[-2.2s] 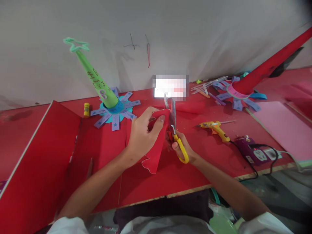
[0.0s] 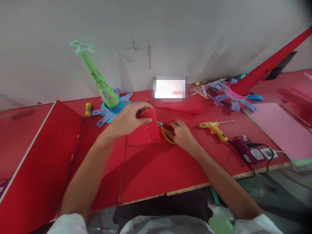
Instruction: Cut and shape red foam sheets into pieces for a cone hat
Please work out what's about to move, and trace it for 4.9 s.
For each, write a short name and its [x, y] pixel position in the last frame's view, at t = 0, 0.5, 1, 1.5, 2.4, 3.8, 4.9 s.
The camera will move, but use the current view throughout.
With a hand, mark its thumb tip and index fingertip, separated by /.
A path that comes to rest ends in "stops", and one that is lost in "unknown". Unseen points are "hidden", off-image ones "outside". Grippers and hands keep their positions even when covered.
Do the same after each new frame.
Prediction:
scissors with yellow and red handles: [162, 126] [170, 128] stops
scalloped red foam piece: [150, 125] [156, 129] [159, 129] [162, 127] [176, 123] [168, 123] [167, 123]
left hand: [152, 119]/[152, 112] [159, 118]/[161, 111] [168, 120]/[166, 113] [171, 118]/[165, 107] [173, 129]/[172, 130] [165, 119]/[161, 120] [165, 118]/[162, 114]
right hand: [167, 130]/[166, 123] [159, 143]/[158, 121] [158, 139]/[156, 127] [160, 138]/[159, 123] [177, 121]/[174, 119] [174, 121]/[172, 125] [173, 123]/[172, 128]

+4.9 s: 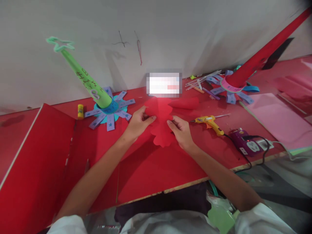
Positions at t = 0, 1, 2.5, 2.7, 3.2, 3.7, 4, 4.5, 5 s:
left hand: [158, 116]/[155, 112] [159, 116]/[155, 111] [155, 118]/[152, 110] [154, 118]/[153, 109] [154, 118]/[152, 108] [153, 117]/[152, 108] [153, 116]/[152, 109] [161, 122]/[158, 108] [163, 123]/[159, 118]

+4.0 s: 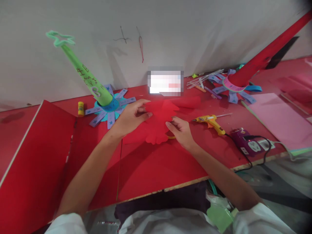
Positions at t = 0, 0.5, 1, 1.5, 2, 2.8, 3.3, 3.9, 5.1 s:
scalloped red foam piece: [159, 121] [164, 117] [165, 119] [165, 118] [160, 123] [154, 108] [158, 115] [148, 124] [150, 133]
left hand: [155, 115]/[154, 107] [162, 120]/[160, 106] [165, 121]/[161, 116] [159, 116]/[155, 119] [161, 119]/[156, 105] [145, 101]/[140, 103] [149, 112]/[149, 100] [137, 128]/[131, 118] [131, 134]/[132, 133]
right hand: [166, 122]/[165, 126] [168, 120]/[168, 124] [169, 119]/[168, 123] [169, 117]/[170, 121] [162, 125]/[163, 129] [171, 116]/[173, 116] [172, 115]/[173, 116] [165, 121]/[166, 121] [169, 126]/[171, 123]

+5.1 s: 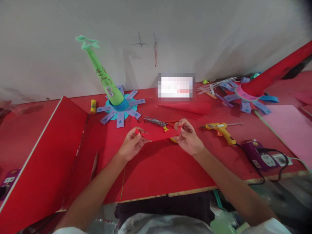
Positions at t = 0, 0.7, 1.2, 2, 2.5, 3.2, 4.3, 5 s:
scalloped red foam piece: [159, 135] [160, 144] [160, 149] [160, 154] [160, 158] [163, 164] [164, 154] [156, 133]
left hand: [141, 134]/[142, 133] [147, 142]/[147, 145] unknown
right hand: [179, 130]/[180, 127] [176, 130]/[176, 127] [172, 138]/[172, 136] [166, 139]/[166, 138] [162, 144]/[165, 140] [159, 154]/[163, 147] [164, 135]/[162, 140] [161, 145]/[161, 136]

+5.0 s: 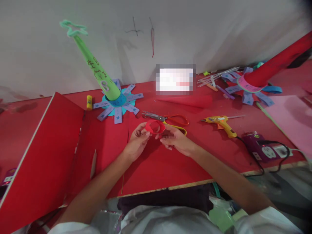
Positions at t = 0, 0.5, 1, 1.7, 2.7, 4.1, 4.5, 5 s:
scalloped red foam piece: [155, 128] [160, 135] [157, 133] [157, 130] [154, 138] [151, 143] [151, 139] [156, 129]
left hand: [152, 133]/[150, 125] [156, 138]/[154, 133] [159, 139]/[157, 136] [159, 137]/[156, 138] [162, 152]/[153, 122] [163, 147]/[154, 127] [161, 146]/[154, 126] [148, 133]/[147, 133]
right hand: [160, 140]/[160, 132] [162, 146]/[161, 141] [155, 141]/[160, 137] [156, 137]/[158, 134] [160, 142]/[160, 141] [161, 144]/[160, 143] [162, 143]/[163, 143] [161, 133]/[167, 137]

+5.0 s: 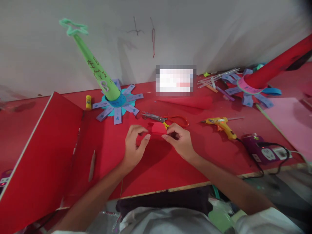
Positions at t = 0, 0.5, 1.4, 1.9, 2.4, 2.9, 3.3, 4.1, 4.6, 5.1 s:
scissors with yellow and red handles: [165, 121] [165, 121] [165, 121] [165, 121] [160, 116] stops
scalloped red foam piece: [156, 131] [155, 132] [156, 136] [147, 130] [155, 150] [153, 134] [154, 135] [152, 139] stops
yellow hot glue gun: [221, 124] [221, 124] [221, 124] [221, 124] [221, 124] [221, 124] [221, 125] [175, 142] [175, 143] [179, 143]
left hand: [148, 134]/[147, 134] [151, 134]/[149, 137] [153, 134]/[154, 129] [145, 130]/[146, 129] [155, 155]/[156, 155] [156, 139]/[157, 137] [157, 144]/[156, 146] [155, 141]/[159, 138] stops
right hand: [161, 134]/[167, 138] [160, 133]/[164, 140] [160, 133]/[162, 138] [198, 132]/[197, 127] [182, 128]/[175, 124] [215, 128]/[226, 125] [217, 131]/[227, 126] [182, 146]/[183, 146] [184, 147]/[183, 146] [188, 147]/[186, 146]

